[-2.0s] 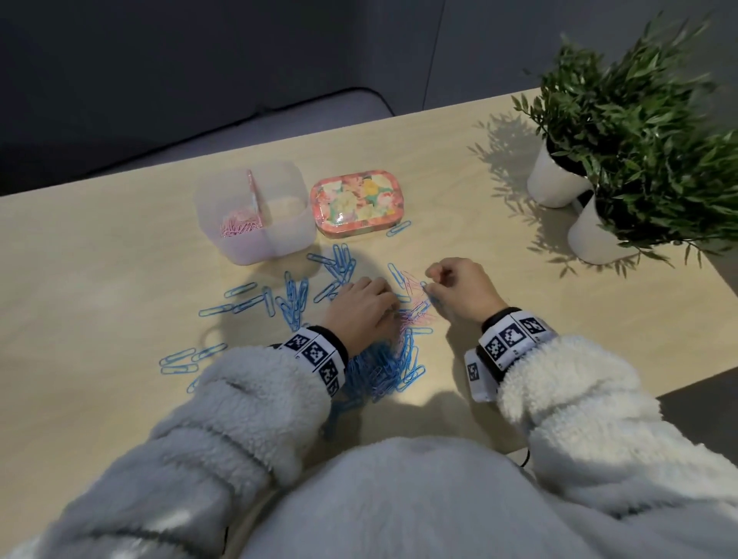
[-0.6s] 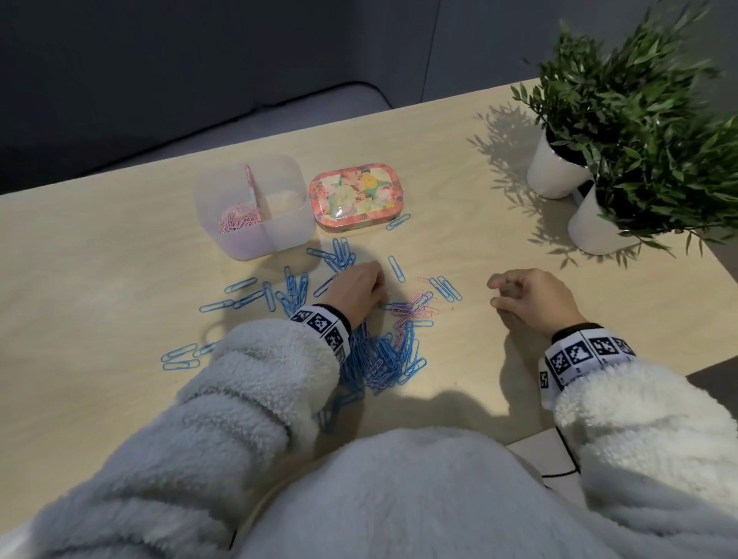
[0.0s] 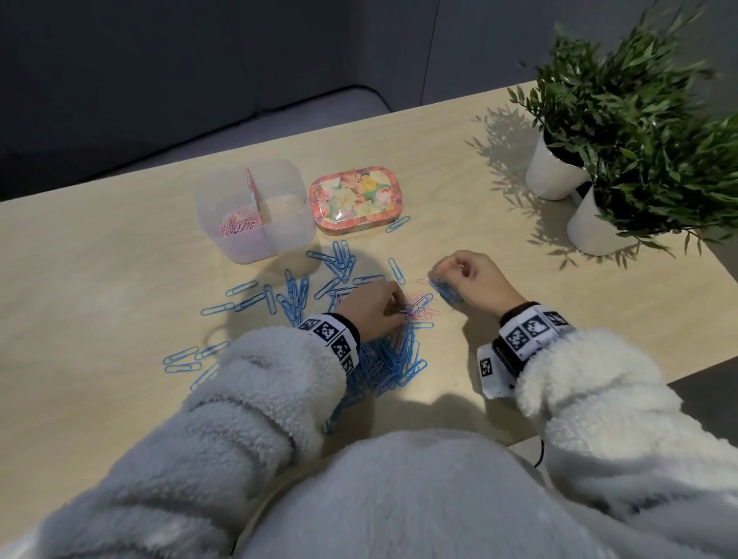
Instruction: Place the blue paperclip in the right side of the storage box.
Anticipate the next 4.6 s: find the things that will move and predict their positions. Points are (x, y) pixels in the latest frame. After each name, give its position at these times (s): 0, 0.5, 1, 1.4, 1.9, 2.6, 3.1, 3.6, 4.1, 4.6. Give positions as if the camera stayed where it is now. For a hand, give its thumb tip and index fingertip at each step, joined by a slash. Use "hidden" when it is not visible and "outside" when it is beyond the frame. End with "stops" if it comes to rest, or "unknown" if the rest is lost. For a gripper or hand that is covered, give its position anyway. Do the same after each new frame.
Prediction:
pile of blue paperclips: (381, 361) (381, 361) (381, 361) (381, 361) (381, 361) (381, 361) (381, 361) (381, 361) (381, 361) (351, 365)
bunch of pink paperclips: hidden hidden hidden hidden (412, 313) (372, 281) (220, 199) (237, 225) hidden hidden
bunch of pink paperclips: hidden hidden hidden (442, 284) (454, 273) (430, 282) (410, 289) (371, 253) (218, 196) (232, 226)
left hand: (403, 313)/(399, 303) (381, 296)/(379, 296) (368, 271)/(359, 287) (394, 304)/(391, 301) (416, 310)/(408, 305) (379, 283)/(371, 288) (245, 194)/(239, 198) (227, 198)/(226, 205) (272, 334)/(285, 332) (332, 362)/(342, 335)
right hand: (432, 269)/(435, 276) (441, 263)/(441, 265) (422, 309)/(425, 309) (443, 285)/(444, 282) (455, 284)/(450, 277) (436, 283)/(432, 282) (404, 290)/(412, 294) (366, 253)/(372, 257) (234, 210)/(225, 204) (364, 285)/(358, 296)

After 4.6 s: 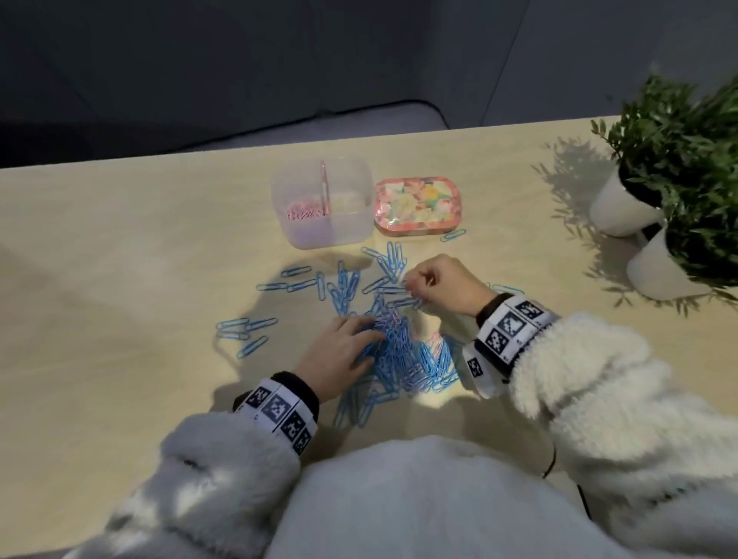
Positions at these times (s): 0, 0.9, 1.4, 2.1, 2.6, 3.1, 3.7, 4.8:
left hand: (373, 355)/(385, 331) (351, 300)/(362, 292) (353, 299)/(353, 300) (327, 286)/(329, 276) (361, 297)/(359, 294) (350, 266)/(362, 267) (391, 319)/(391, 316) (344, 325)/(335, 333)
right hand: (415, 287)/(410, 297) (432, 289)/(429, 303) (430, 290)/(407, 295) (410, 293)/(414, 300) (399, 295)/(399, 297) (416, 301)/(417, 307) (430, 299)/(426, 303) (347, 314)/(352, 313)

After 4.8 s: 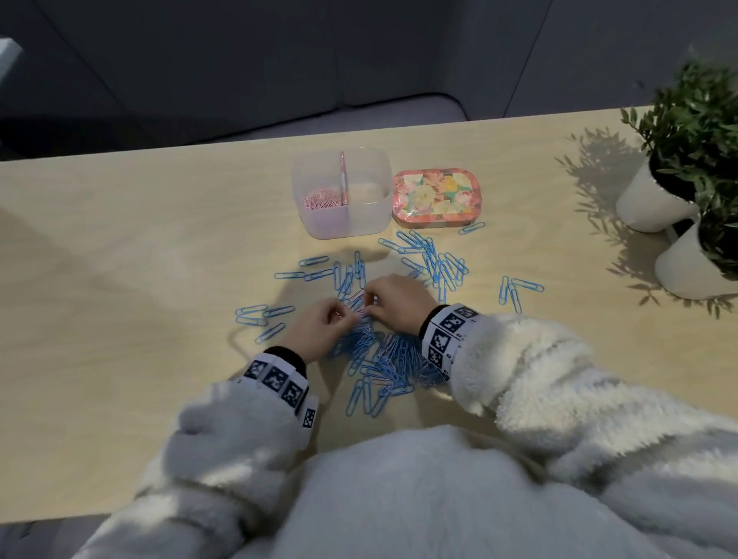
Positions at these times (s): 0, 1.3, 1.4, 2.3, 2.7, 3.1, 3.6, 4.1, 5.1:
pile of blue paperclips: (394, 357) (394, 357) (394, 357) (394, 357) (394, 357) (394, 357) (377, 355) (403, 360) (388, 379)
bunch of pink paperclips: (364, 305) (402, 289) (415, 279) (319, 178) hidden hidden hidden hidden hidden
left hand: (360, 314)/(350, 323) (353, 287)/(366, 293) (374, 280)/(371, 296) (366, 306)/(365, 303) (324, 177)/(321, 178) (331, 197)/(333, 197) (327, 349)/(326, 347) (328, 347)/(330, 344) (332, 354)/(321, 355)
right hand: (363, 304)/(368, 304) (403, 290)/(403, 295) (418, 281)/(415, 286) (331, 182)/(325, 190) (402, 229)/(389, 224) (481, 298)/(467, 294) (363, 351)/(355, 342) (403, 327)/(399, 326) (372, 345)/(370, 349)

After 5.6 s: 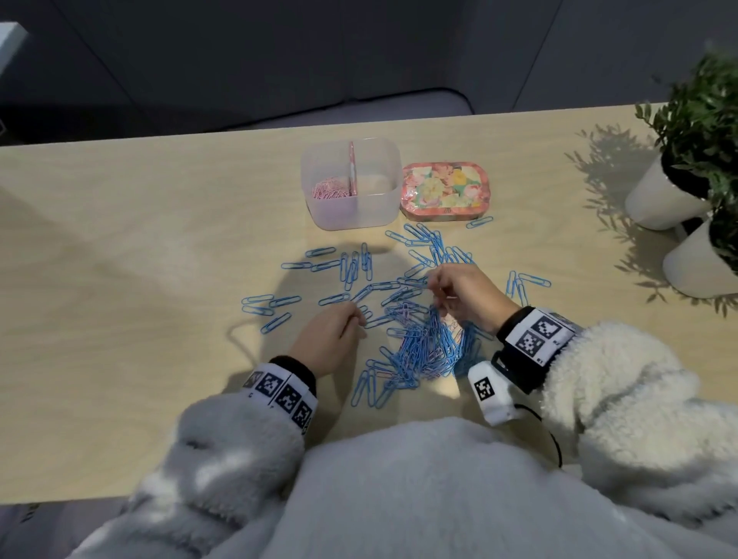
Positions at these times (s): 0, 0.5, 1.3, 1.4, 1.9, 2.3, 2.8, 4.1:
pile of blue paperclips: (423, 346) (423, 346) (423, 346) (423, 346) (411, 367) (441, 357) (443, 348) (457, 346)
left hand: (356, 316)/(363, 322) (371, 305)/(366, 303) (366, 317)/(371, 309) (363, 320)/(362, 314) (358, 349)/(356, 334) (394, 365)/(392, 358) (387, 301)/(386, 317) (410, 332)/(407, 336)
right hand: (440, 284)/(428, 290) (410, 302)/(416, 310) (410, 305)/(415, 309) (416, 299)/(420, 302) (392, 363)/(407, 350) (425, 334)/(429, 332) (441, 310)/(431, 306) (423, 308)/(435, 310)

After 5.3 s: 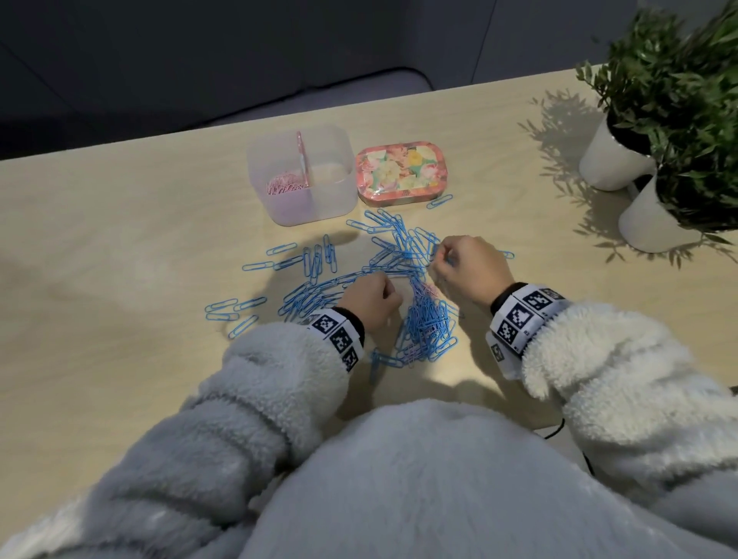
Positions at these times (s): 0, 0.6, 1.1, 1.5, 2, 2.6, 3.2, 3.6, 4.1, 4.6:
bunch of pink paperclips: hidden (421, 288) (428, 284) (382, 200) (279, 183) hidden hidden hidden hidden hidden
left hand: (396, 293)/(393, 297) (310, 207)/(327, 203) (265, 162)/(272, 167) (277, 155)/(285, 149) (340, 320)/(349, 320) (396, 293)/(406, 281) (378, 277)/(386, 270) (394, 288)/(401, 285) (382, 277)/(382, 276) (373, 272)/(368, 270)
right hand: (437, 264)/(440, 270) (449, 262)/(445, 259) (439, 288)/(439, 290) (389, 206)/(400, 211) (277, 147)/(267, 142) (433, 274)/(427, 282) (419, 280)/(422, 285) (427, 277)/(425, 281) (423, 278)/(439, 295) (431, 273)/(436, 283)

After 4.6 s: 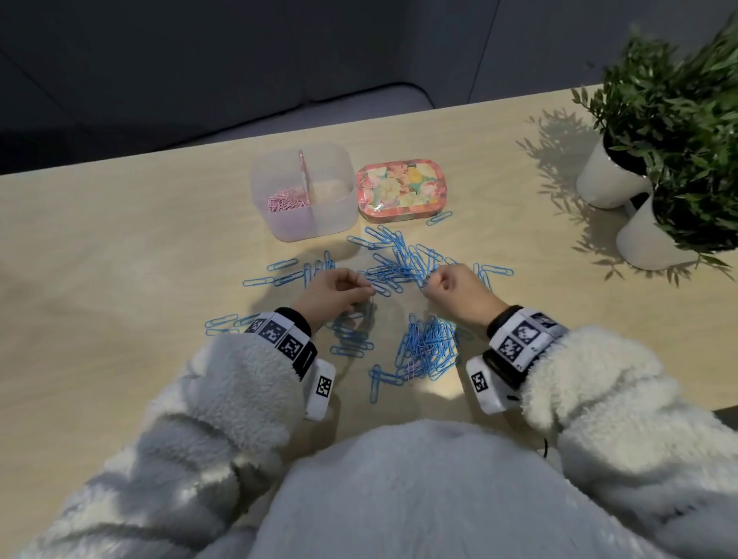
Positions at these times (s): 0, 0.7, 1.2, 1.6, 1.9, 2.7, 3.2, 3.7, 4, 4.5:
pile of blue paperclips: (428, 346) (434, 349) (441, 353) stops
left hand: (373, 289)/(368, 287) (419, 341)/(396, 338) (379, 306)/(377, 304) (427, 319)/(420, 318) (420, 312)/(413, 307) (377, 308)/(394, 304) (379, 308)/(381, 306) (409, 305)/(402, 301) (404, 304)/(401, 309) (412, 335)/(422, 334)
right hand: (431, 290)/(436, 300) (432, 329)/(431, 322) (450, 306)/(440, 306) (436, 296)/(437, 297) (452, 283)/(455, 288) (464, 296)/(462, 299) (446, 311)/(451, 310) (443, 293)/(446, 298) (434, 279)/(440, 285) (454, 323)/(447, 326)

